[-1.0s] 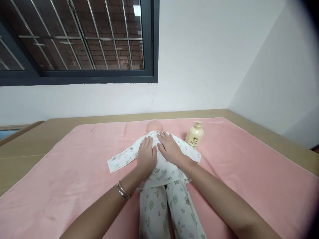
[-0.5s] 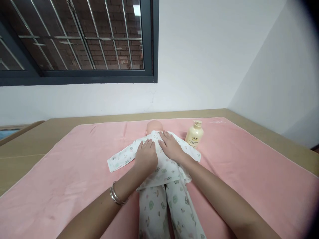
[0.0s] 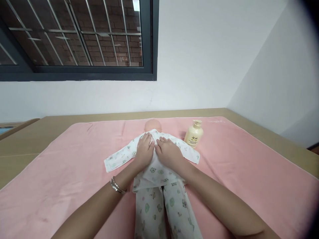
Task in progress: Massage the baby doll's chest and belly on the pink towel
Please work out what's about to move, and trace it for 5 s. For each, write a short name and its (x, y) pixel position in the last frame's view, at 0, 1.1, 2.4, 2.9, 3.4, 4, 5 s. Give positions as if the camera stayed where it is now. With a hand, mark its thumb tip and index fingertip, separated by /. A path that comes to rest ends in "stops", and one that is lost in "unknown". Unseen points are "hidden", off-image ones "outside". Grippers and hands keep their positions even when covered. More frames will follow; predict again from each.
left hand: (153, 141)/(152, 134) (153, 149)/(154, 142) (151, 141)/(149, 134) (153, 152)/(153, 142) (151, 144)/(150, 135) (152, 148)/(152, 139) (150, 150)/(148, 139)
right hand: (158, 145)/(156, 140) (159, 148)/(161, 143) (154, 151)/(154, 141) (158, 142)/(160, 133) (160, 144)/(160, 144) (159, 146)/(156, 135) (154, 147)/(150, 137)

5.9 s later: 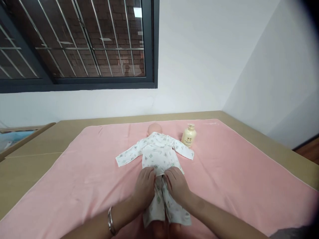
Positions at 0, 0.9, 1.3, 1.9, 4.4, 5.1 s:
left hand: (153, 178)/(157, 178) (157, 181)/(155, 186) (158, 182)/(155, 186) unknown
right hand: (168, 176)/(164, 179) (163, 180)/(167, 186) (164, 181)/(166, 186) (180, 172)/(175, 172) (151, 163)/(147, 144) (153, 149)/(149, 141)

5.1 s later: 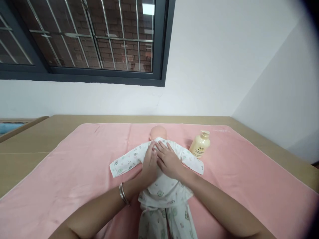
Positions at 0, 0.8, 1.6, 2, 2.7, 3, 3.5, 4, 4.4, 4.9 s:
left hand: (155, 149)/(155, 141) (155, 157)/(154, 148) (156, 158)/(154, 148) (155, 153)/(159, 149) (156, 149)/(157, 142) (156, 149)/(157, 142) (155, 150)/(157, 144) (155, 150)/(156, 145) (155, 151)/(155, 144) (158, 153)/(154, 144)
right hand: (158, 159)/(153, 148) (163, 160)/(163, 147) (162, 153)/(167, 142) (163, 153)/(164, 141) (161, 161)/(162, 149) (161, 162)/(162, 149) (162, 153)/(163, 142) unknown

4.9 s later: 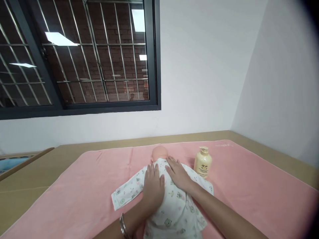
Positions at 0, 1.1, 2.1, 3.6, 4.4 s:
left hand: (161, 175)/(157, 165) (162, 177)/(161, 166) (162, 179)/(165, 169) (162, 173)/(160, 163) (156, 164)/(150, 158)
right hand: (166, 167)/(166, 159) (166, 172)/(170, 161) (168, 171)/(164, 162) (167, 169)/(170, 160) (163, 187)/(164, 171)

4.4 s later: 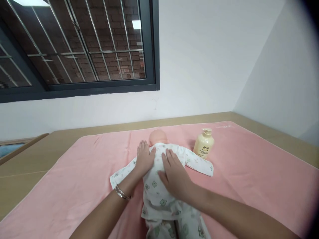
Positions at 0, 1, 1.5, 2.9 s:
left hand: (154, 148)/(147, 141) (157, 153)/(156, 144) (157, 156)/(157, 147) (154, 154)/(155, 146)
right hand: (160, 170)/(162, 153) (165, 153)/(164, 145) (168, 157)/(172, 148) (161, 160)/(163, 146)

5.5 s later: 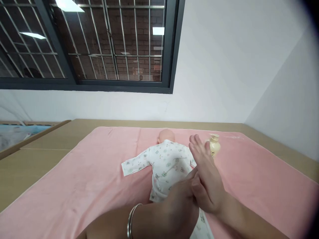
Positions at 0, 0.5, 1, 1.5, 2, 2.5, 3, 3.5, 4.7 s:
left hand: (202, 172)/(213, 157) (171, 146)/(196, 145) (170, 144)/(191, 143) (168, 145)/(179, 142) (165, 157)/(165, 148) (166, 160)/(166, 148) (166, 154)/(165, 145) (168, 158)/(168, 147) (165, 147)/(163, 139)
right hand: (191, 180)/(191, 147) (168, 215)/(170, 169) (166, 215)/(170, 165) (185, 153)/(179, 136) (169, 152)/(165, 144) (171, 152)/(168, 144) (169, 159)/(169, 148) (171, 156)/(169, 147) (170, 160)/(168, 147)

